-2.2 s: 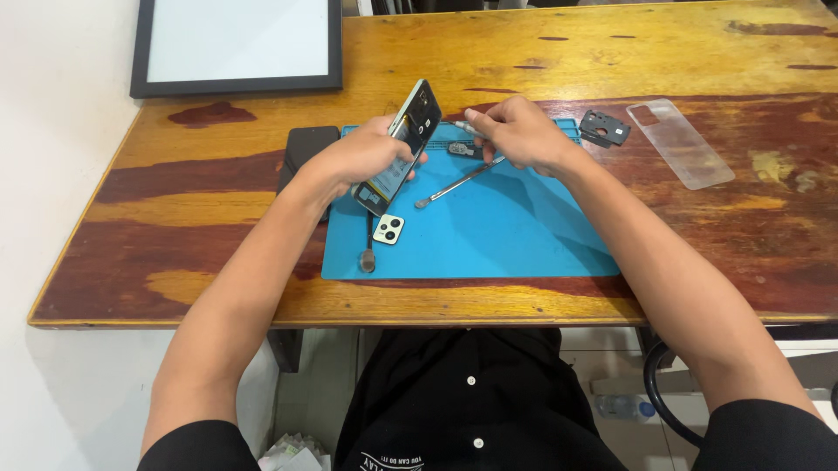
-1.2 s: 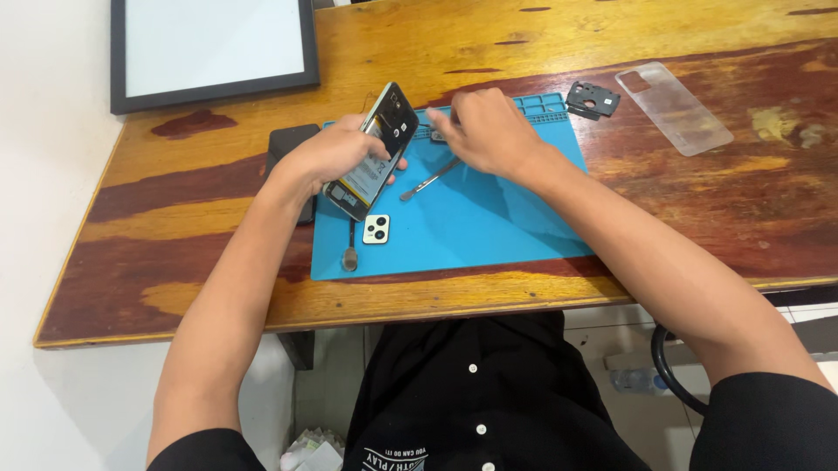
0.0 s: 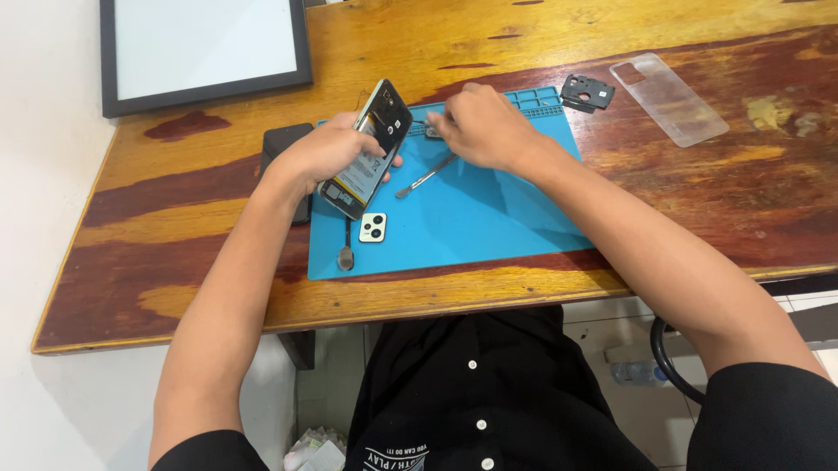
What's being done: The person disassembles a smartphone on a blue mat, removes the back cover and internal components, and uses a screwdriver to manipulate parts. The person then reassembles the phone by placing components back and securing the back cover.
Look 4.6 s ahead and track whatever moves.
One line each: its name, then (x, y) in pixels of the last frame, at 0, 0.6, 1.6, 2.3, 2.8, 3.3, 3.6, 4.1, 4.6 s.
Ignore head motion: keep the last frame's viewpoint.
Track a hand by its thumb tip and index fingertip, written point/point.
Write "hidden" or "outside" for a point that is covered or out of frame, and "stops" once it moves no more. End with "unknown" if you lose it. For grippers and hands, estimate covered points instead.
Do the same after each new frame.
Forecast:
silver precision screwdriver: hidden (469, 120) hidden hidden (453, 128) (453, 126) (454, 126) (454, 124) (465, 118)

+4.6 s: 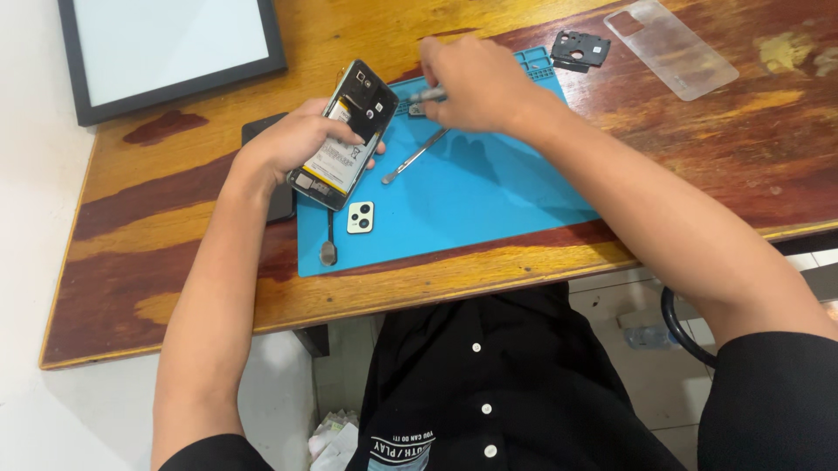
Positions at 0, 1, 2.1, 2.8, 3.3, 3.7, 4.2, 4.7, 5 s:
opened smartphone with exposed battery: (344, 135) (348, 117) (369, 133) (377, 141) (370, 134) (372, 115) stops
silver precision screwdriver: (443, 93) (497, 111) (497, 111) (497, 111) (497, 111) (497, 111) (497, 111) (497, 111) (471, 120)
left hand: (356, 140)/(373, 127) (309, 52)/(359, 109) (342, 64)/(379, 115) (351, 75)/(379, 127) (348, 73)/(402, 108) (380, 88)/(378, 76) (383, 94)/(380, 74) (390, 126)/(380, 67) (389, 125)/(381, 68)
right hand: (429, 104)/(441, 76) (388, 103)/(372, 22) (379, 93)/(365, 47) (391, 75)/(378, 55) (387, 74)/(361, 40) (404, 52)/(391, 50) (429, 43)/(417, 52) (480, 98)/(510, 72) (498, 114)/(508, 101)

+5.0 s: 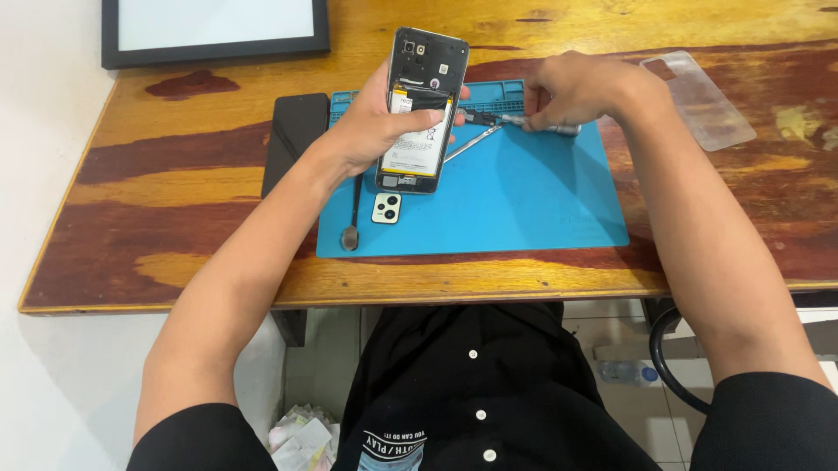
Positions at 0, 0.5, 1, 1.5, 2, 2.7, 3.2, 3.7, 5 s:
opened smartphone with exposed battery: (422, 111) (423, 113) (416, 115) (424, 124) (419, 128) (418, 129) (417, 128) (414, 131) (410, 133)
silver precision screwdriver: (534, 123) (514, 21) (525, 55) (508, 69) (524, 77) (528, 81) (528, 82) (528, 82) (520, 90)
left hand: (441, 118)/(442, 65) (442, 120)/(444, 69) (430, 123)/(434, 41) (428, 136)/(444, 55) (421, 132)/(445, 59) (417, 132)/(443, 59) (414, 132)/(443, 60) (410, 135)/(444, 66) (405, 136)/(441, 69)
right hand: (532, 129)/(542, 119) (513, 27)/(526, 28) (485, 59)/(514, 57) (489, 53)/(527, 74) (480, 85)/(500, 76) (479, 97)/(502, 76) (477, 95)/(500, 81) (473, 98)/(500, 75) (477, 105)/(489, 86)

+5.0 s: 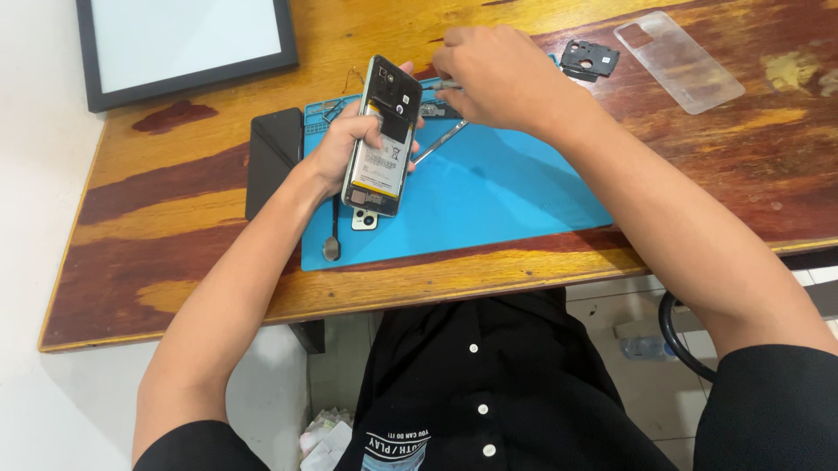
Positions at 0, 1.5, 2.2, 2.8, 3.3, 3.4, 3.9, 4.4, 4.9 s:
opened smartphone with exposed battery: (382, 136) (385, 138) (385, 126) (381, 128) (374, 123) (373, 121) (371, 116) (330, 98) (341, 105)
silver precision screwdriver: (457, 85) hidden (473, 67) (460, 71) (449, 75) (443, 74) (441, 75) (401, 164) (389, 198)
left hand: (376, 141)/(407, 66) (380, 140)/(412, 102) (377, 140)/(415, 109) (374, 138)/(410, 111) (365, 136)/(403, 100) (366, 135)/(403, 102) (367, 132)/(402, 95) (296, 44)/(340, 49) (319, 45)/(333, 57)
right hand: (447, 97)/(456, 77) (437, 82)/(465, 82) (442, 67)/(466, 68) (447, 79)/(443, 62) (437, 85)/(458, 59) (451, 73)/(455, 49) (438, 76)/(453, 46) (415, 168)/(440, 153) (387, 150)/(391, 147)

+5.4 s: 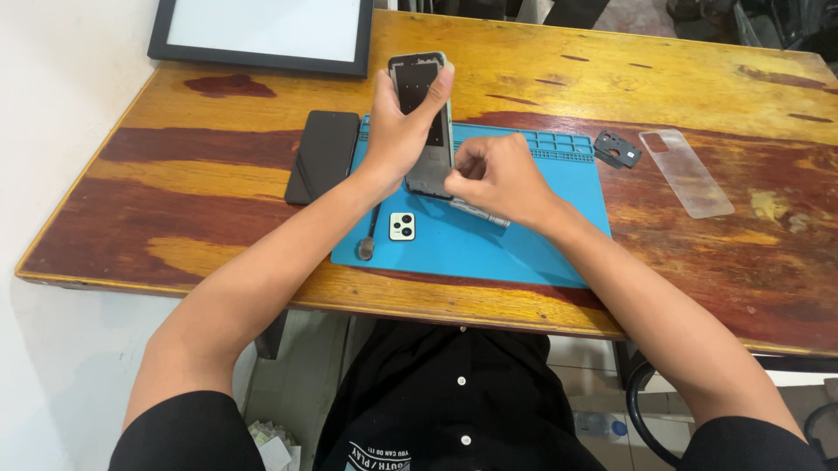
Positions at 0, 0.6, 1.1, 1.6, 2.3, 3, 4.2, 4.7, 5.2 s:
opened smartphone with exposed battery: (426, 124) (419, 122) (420, 122) (422, 126) (388, 109) (402, 104) (421, 143) (434, 147) (437, 144)
thin silver metal pry tool: hidden hidden hidden hidden (465, 188) (481, 155) (473, 154) (482, 142) (483, 142)
left hand: (447, 76)/(425, 84) (436, 74)/(414, 82) (442, 76)/(418, 82) (442, 79)/(423, 85) (362, 41)/(409, 70) (375, 47)/(401, 52) (397, 60)/(425, 110) (419, 71)/(441, 121) (420, 71)/(449, 113)
right hand: (453, 178)/(462, 179) (459, 173)/(452, 172) (457, 175)/(457, 174) (450, 168)/(454, 181) (467, 183)/(463, 172) (489, 157)/(489, 149) (448, 140)/(456, 158) (461, 126)/(467, 143) (459, 127)/(468, 145)

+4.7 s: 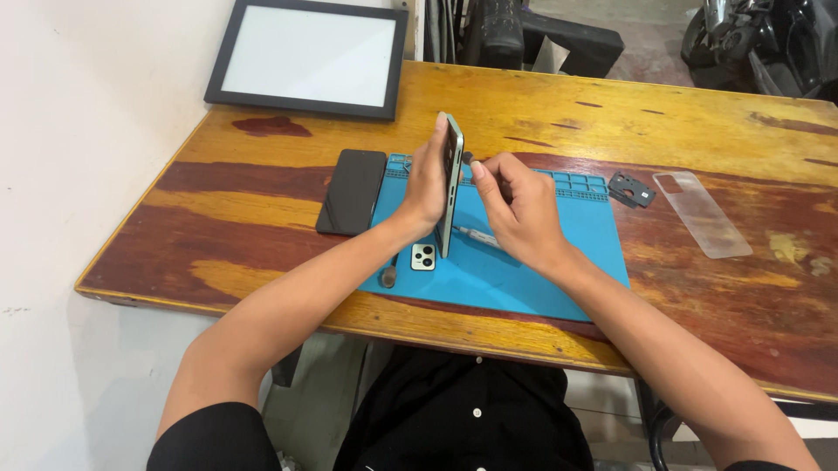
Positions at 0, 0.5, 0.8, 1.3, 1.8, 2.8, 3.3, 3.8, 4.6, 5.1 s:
opened smartphone with exposed battery: (449, 184) (452, 181) (456, 181) (457, 181) (461, 181) (456, 184) (458, 184) (455, 183) (457, 184) (468, 189)
thin silver metal pry tool: (492, 181) (491, 181) (500, 174) (501, 173) (507, 166) (501, 171) (504, 170) (499, 176) (502, 175) (514, 161)
left hand: (438, 118)/(456, 161) (438, 118)/(463, 154) (439, 119)/(474, 145) (440, 119)/(475, 147) (448, 126)/(471, 148) (441, 123)/(469, 155) (440, 123)/(469, 154) (438, 122)/(466, 154) (439, 127)/(466, 156) (453, 130)/(474, 157)
right hand: (475, 167)/(480, 182) (473, 167)/(481, 183) (483, 158)/(488, 175) (483, 157)/(488, 174) (491, 148)/(493, 170) (486, 154)/(483, 159) (488, 153)/(485, 159) (482, 158)/(481, 165) (485, 158)/(478, 163) (494, 146)/(485, 154)

